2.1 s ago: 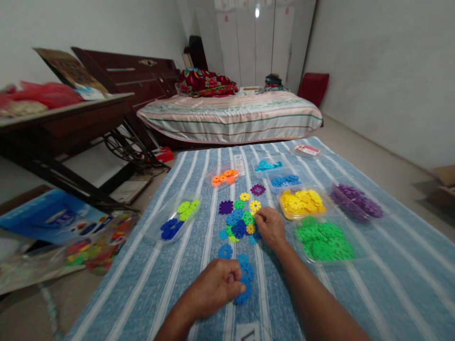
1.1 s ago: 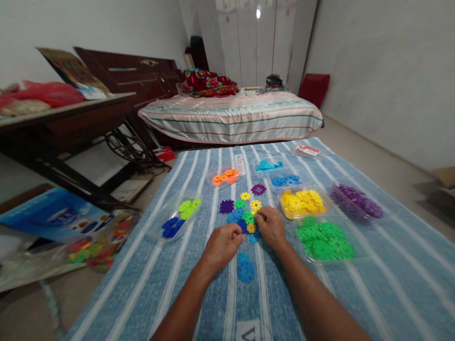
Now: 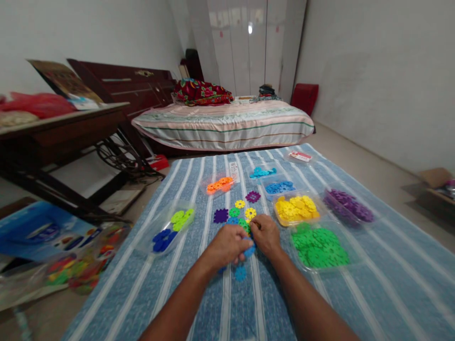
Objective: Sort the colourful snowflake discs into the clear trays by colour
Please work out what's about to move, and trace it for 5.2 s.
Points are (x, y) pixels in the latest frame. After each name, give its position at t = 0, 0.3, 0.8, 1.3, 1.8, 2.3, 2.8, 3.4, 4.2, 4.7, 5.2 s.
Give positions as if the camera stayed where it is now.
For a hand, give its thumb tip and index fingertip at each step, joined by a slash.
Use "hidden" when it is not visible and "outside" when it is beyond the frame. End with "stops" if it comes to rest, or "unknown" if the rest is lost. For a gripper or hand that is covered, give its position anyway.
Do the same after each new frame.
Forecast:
light blue snowflake disc: (240, 273) (240, 273) (240, 273) (243, 266) (247, 258) (250, 251) (214, 247) (167, 242) stops
left hand: (256, 239)/(251, 241) (260, 205)/(258, 207) (240, 270)/(238, 268) (246, 270)/(244, 271) (250, 251)/(247, 247) (250, 257)/(246, 259) (194, 235)/(190, 237) (170, 230)/(165, 236) (171, 229)/(170, 234) (210, 255)/(210, 260) (222, 270)/(221, 260)

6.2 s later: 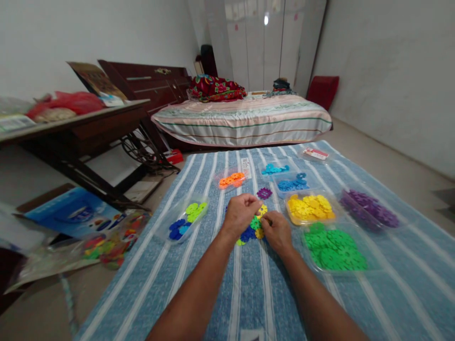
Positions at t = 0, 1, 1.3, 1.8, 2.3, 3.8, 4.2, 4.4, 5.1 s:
light blue snowflake disc: hidden (229, 236) (221, 243) (258, 172) hidden hidden hidden hidden hidden
left hand: (265, 202)/(261, 204) (228, 242)/(227, 240) (221, 246)/(216, 246) (259, 172)/(256, 173) (234, 225)/(233, 227) (245, 230)/(235, 239) (274, 227)/(273, 229) (246, 231)/(246, 234) (248, 240)/(244, 236)

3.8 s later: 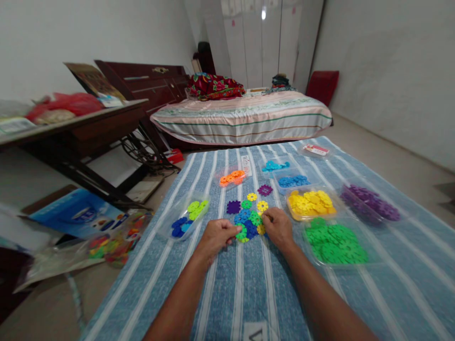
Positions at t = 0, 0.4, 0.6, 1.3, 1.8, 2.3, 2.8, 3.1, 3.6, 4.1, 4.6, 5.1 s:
dark blue snowflake disc: (250, 228) (250, 228) (250, 228) (250, 228) (248, 231) (251, 234) (232, 230) (190, 221) (178, 222) (183, 224) (184, 229) hidden
left hand: (246, 226)/(237, 235) (275, 222)/(274, 225) (248, 228)/(248, 230) (250, 236)/(246, 233) (249, 239)/(248, 232) (252, 242)/(250, 236) (235, 234)/(233, 236) (198, 224)/(194, 226) (185, 224)/(181, 225) (181, 231)/(179, 233) (177, 235)/(182, 234) (181, 233)/(187, 233)

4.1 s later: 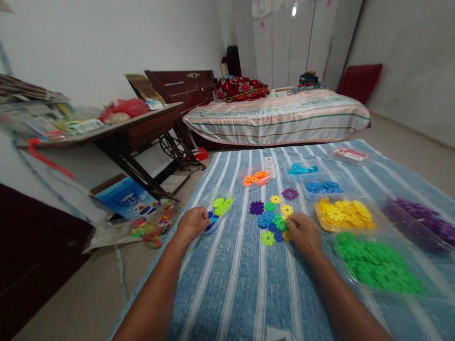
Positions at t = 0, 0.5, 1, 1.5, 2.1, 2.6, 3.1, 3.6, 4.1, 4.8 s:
light blue snowflake disc: (213, 220) (213, 220) (213, 220) (215, 222) (207, 217) (228, 217) (288, 164) hidden hidden hidden
left hand: (207, 221)/(206, 223) (204, 225)/(209, 225) (208, 223)/(212, 224) (212, 225)/(216, 225) (205, 217)/(207, 217) (228, 216)/(228, 215) (286, 164)/(282, 164) (262, 200)/(263, 203) (251, 211)/(252, 204) (262, 206)/(259, 203)

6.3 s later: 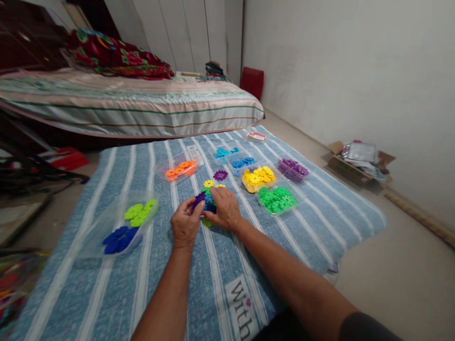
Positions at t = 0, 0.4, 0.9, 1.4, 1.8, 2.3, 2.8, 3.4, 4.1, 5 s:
dark purple snowflake disc: (200, 200) (206, 200) (209, 201) (207, 204) (206, 203) (205, 204) (210, 196) (286, 168) hidden hidden
green snowflake disc: (215, 203) (215, 203) (215, 203) (215, 203) (215, 203) (215, 203) (215, 203) (215, 203) (214, 204) (264, 194)
left hand: (203, 202)/(197, 198) (207, 204)/(203, 197) (204, 203)/(206, 198) (205, 203)/(206, 200) (203, 203)/(204, 204) (188, 195)/(190, 197) (195, 198)/(198, 197) (195, 200)/(199, 200) (209, 204)/(208, 197) (205, 204)/(207, 200)
right hand: (204, 211)/(208, 192) (203, 208)/(206, 187) (201, 209)/(208, 185) (202, 211)/(204, 190) (203, 211)/(205, 191) (203, 213)/(203, 193) (211, 205)/(210, 184) (281, 161)/(287, 158) (215, 209)/(217, 205) (257, 190)/(257, 194)

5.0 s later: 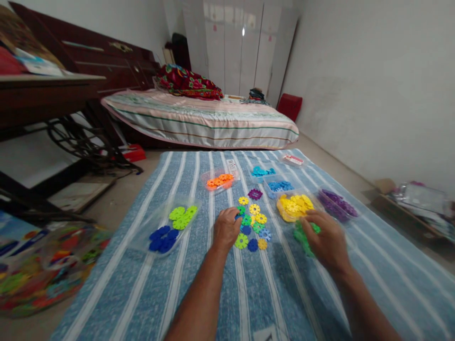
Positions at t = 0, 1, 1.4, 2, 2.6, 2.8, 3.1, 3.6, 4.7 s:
green snowflake disc: (259, 227) (257, 225) (280, 228) (331, 235) hidden hidden hidden hidden hidden
green snowflake disc: (242, 210) (242, 210) (242, 210) (242, 210) (242, 210) (241, 212) (242, 211) hidden (318, 235)
left hand: (240, 218)/(242, 214) (239, 217)/(241, 212) (236, 216)/(241, 213) (234, 217)/(241, 213) (230, 219)/(238, 212) (230, 219)/(238, 211) (230, 219)/(238, 211) (236, 218)/(240, 215) (237, 218)/(241, 214)
right hand: (303, 220)/(301, 224) (256, 229)/(259, 233) (260, 228)/(258, 236) (317, 226)/(316, 226) (244, 220)/(245, 216) (240, 216)/(243, 215) (242, 214)/(243, 217) (284, 218)/(279, 220) (308, 230)/(311, 239)

